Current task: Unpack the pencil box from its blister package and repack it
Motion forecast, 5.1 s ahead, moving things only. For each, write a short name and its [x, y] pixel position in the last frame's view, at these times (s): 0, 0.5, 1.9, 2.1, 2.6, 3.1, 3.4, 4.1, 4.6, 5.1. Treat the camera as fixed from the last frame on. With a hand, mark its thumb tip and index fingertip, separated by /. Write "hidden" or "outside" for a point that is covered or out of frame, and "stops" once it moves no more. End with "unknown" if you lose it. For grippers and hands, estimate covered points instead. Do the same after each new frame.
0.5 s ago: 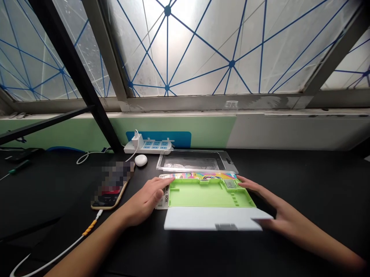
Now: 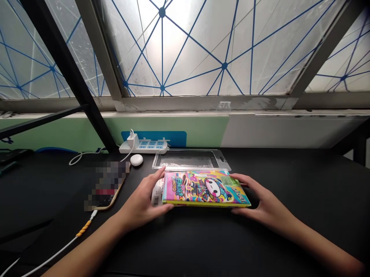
colorful cartoon pencil box with green interior: [205, 189] [187, 158] [179, 162] [179, 162] [177, 176] [175, 182] stops
printed cardboard backing card: [197, 189] [197, 189] [207, 202] [211, 208] [237, 191] [247, 197] [253, 190] [247, 186] [249, 187] [258, 187]
clear plastic blister tray: [190, 160] [190, 160] [183, 161] [184, 161] [184, 173] [184, 179] [187, 180] stops
left hand: [169, 204]/[165, 166] [172, 162]/[164, 148] [178, 168]/[173, 158] [179, 170]/[176, 158] [176, 162]/[171, 175] [181, 176]/[178, 174] [181, 176]/[178, 173] [182, 175]/[181, 172] stops
right hand: [233, 207]/[231, 177] [207, 166]/[207, 152] [196, 201]/[195, 191] [198, 193]/[201, 188] [219, 170]/[231, 176] [225, 174]/[231, 182] [230, 169]/[238, 176] [228, 163]/[238, 173] [227, 171]/[243, 174] [225, 176]/[226, 173]

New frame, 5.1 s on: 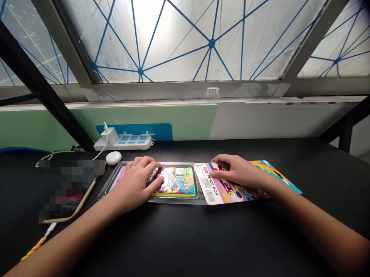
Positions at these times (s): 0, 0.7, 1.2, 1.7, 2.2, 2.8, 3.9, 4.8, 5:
colorful cartoon pencil box with green interior: [155, 181] [156, 181] [168, 187] [177, 187] [170, 190] hidden [176, 168] [179, 182] [180, 182]
printed cardboard backing card: [246, 182] [248, 180] [244, 191] [251, 189] [204, 187] [193, 190] [181, 174] [182, 197] [184, 197]
clear plastic blister tray: [158, 183] [158, 183] [170, 189] [180, 189] [173, 191] hidden [178, 167] [181, 183] [182, 183]
left hand: [162, 177]/[162, 170] [163, 177]/[163, 170] [174, 181]/[176, 174] [131, 152]/[145, 151] [121, 153]/[140, 151] [148, 168]/[141, 148] [131, 152]/[136, 169] [164, 200]/[171, 170] [164, 200]/[169, 169]
right hand: [210, 172]/[213, 169] [210, 173]/[216, 166] [200, 177]/[206, 173] [218, 176]/[216, 166] [162, 179]/[167, 164] [200, 169]/[201, 165] [206, 173]/[209, 176] [204, 197]/[188, 171] [210, 199]/[193, 171]

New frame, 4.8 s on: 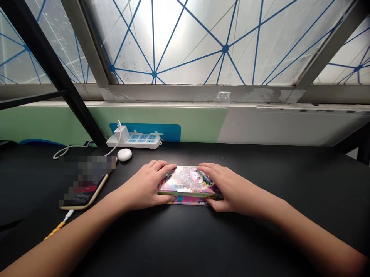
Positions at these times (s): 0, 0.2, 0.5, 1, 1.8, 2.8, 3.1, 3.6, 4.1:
colorful cartoon pencil box with green interior: [188, 181] [189, 181] [190, 180] [186, 171] [189, 178] hidden hidden [195, 182] [177, 173]
printed cardboard backing card: [191, 195] [192, 196] [193, 195] [188, 161] [195, 170] [212, 179] [217, 181] [225, 181] [231, 176]
clear plastic blister tray: [190, 182] [191, 183] [191, 181] [187, 171] [191, 179] hidden hidden [197, 183] [179, 175]
left hand: [172, 198]/[180, 169] [172, 198]/[178, 168] [171, 194]/[178, 167] [168, 170]/[162, 142] [170, 182]/[169, 172] [166, 167]/[157, 175] [172, 168]/[159, 177] [171, 165]/[159, 175] [146, 161]/[143, 162]
right hand: [212, 198]/[197, 171] [218, 200]/[201, 172] [214, 198]/[200, 168] [212, 180]/[202, 159] [210, 182]/[203, 176] [197, 201]/[187, 180] [195, 206]/[183, 183] [208, 211]/[193, 182] [203, 197]/[198, 177]

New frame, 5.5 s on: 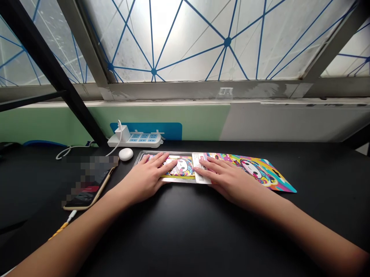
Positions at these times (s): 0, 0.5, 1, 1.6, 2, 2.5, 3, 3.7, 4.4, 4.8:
colorful cartoon pencil box with green interior: [173, 167] [170, 166] [170, 161] [185, 164] [188, 163] [190, 164] [189, 164] [190, 164] [187, 161] [187, 161]
printed cardboard backing card: [242, 171] [250, 169] [243, 155] [206, 214] [198, 200] [201, 194] [198, 196] [193, 195] [190, 192] [190, 192]
clear plastic blister tray: [177, 168] [174, 167] [174, 161] [190, 165] [193, 164] [195, 164] [194, 165] [195, 165] [191, 162] [191, 161]
left hand: [165, 176]/[176, 162] [159, 177]/[169, 161] [167, 173]/[171, 150] [163, 165]/[164, 152] [172, 179]/[168, 155] [165, 176]/[170, 158] [169, 174]/[171, 158] [169, 173]/[171, 157] [169, 170]/[170, 154] [168, 167]/[168, 152]
right hand: [211, 178]/[196, 170] [230, 174]/[205, 172] [242, 165]/[215, 151] [181, 250]/[165, 220] [167, 226]/[158, 199] [168, 214]/[174, 215] [173, 237]/[163, 204] [181, 231]/[163, 207] [200, 171]/[195, 171] [199, 167]/[201, 156]

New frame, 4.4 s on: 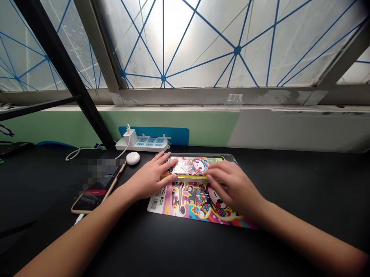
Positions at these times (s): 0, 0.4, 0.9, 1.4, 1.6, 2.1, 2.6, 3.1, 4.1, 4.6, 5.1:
colorful cartoon pencil box with green interior: [195, 168] [195, 168] [189, 165] [198, 203] [205, 212] [210, 207] [215, 216] [219, 213] [213, 202] [211, 202] [211, 208]
clear plastic blister tray: [199, 168] [199, 168] [194, 168] [193, 165] stops
left hand: [176, 177]/[177, 160] [176, 173]/[176, 157] [169, 166]/[168, 144] [163, 209]/[182, 202] [166, 227]/[180, 207] [164, 220]/[166, 176] [168, 222]/[167, 174] [169, 214]/[174, 193] [170, 225]/[170, 176] [170, 224]/[167, 171] [159, 208]/[172, 183]
right hand: [210, 180]/[204, 179] [208, 175]/[209, 163] [209, 169]/[212, 163] [251, 225]/[233, 217] [237, 239]/[228, 226] [246, 219]/[237, 196] [277, 193]/[260, 195] [255, 222]/[252, 205] [230, 195]/[225, 189] [200, 186]/[205, 186] outside/[235, 265]

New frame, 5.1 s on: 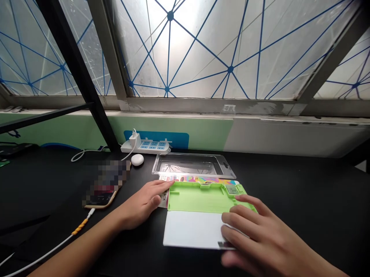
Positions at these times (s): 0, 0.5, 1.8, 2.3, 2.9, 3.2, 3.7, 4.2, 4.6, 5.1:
colorful cartoon pencil box with green interior: [209, 199] [210, 200] [195, 158] [192, 166] [191, 164] [181, 162] [180, 162] [182, 164] [185, 175] [186, 179]
printed cardboard backing card: [201, 193] [201, 193] [201, 193] [201, 193] [203, 193] [202, 193] [205, 203] [231, 193] [241, 187] [255, 192]
clear plastic blister tray: [193, 165] [193, 165] [193, 165] [193, 165] [194, 164] [185, 162] [184, 162] [186, 164] [188, 175] [189, 180]
left hand: [166, 200]/[175, 182] [169, 204]/[174, 180] [180, 165]/[165, 140] [174, 166]/[168, 153] [172, 173]/[176, 162] [174, 172]/[166, 161] [172, 171]/[172, 157] [175, 170]/[173, 164] [178, 176]/[177, 167] [179, 177]/[178, 170]
right hand: [226, 252]/[228, 242] [251, 254]/[240, 197] [220, 171]/[219, 151] [216, 172]/[212, 163] [207, 229]/[191, 188] [209, 222]/[195, 195] [209, 186]/[215, 187] [228, 172]/[238, 180] [230, 169]/[233, 173] [234, 175]/[243, 184]

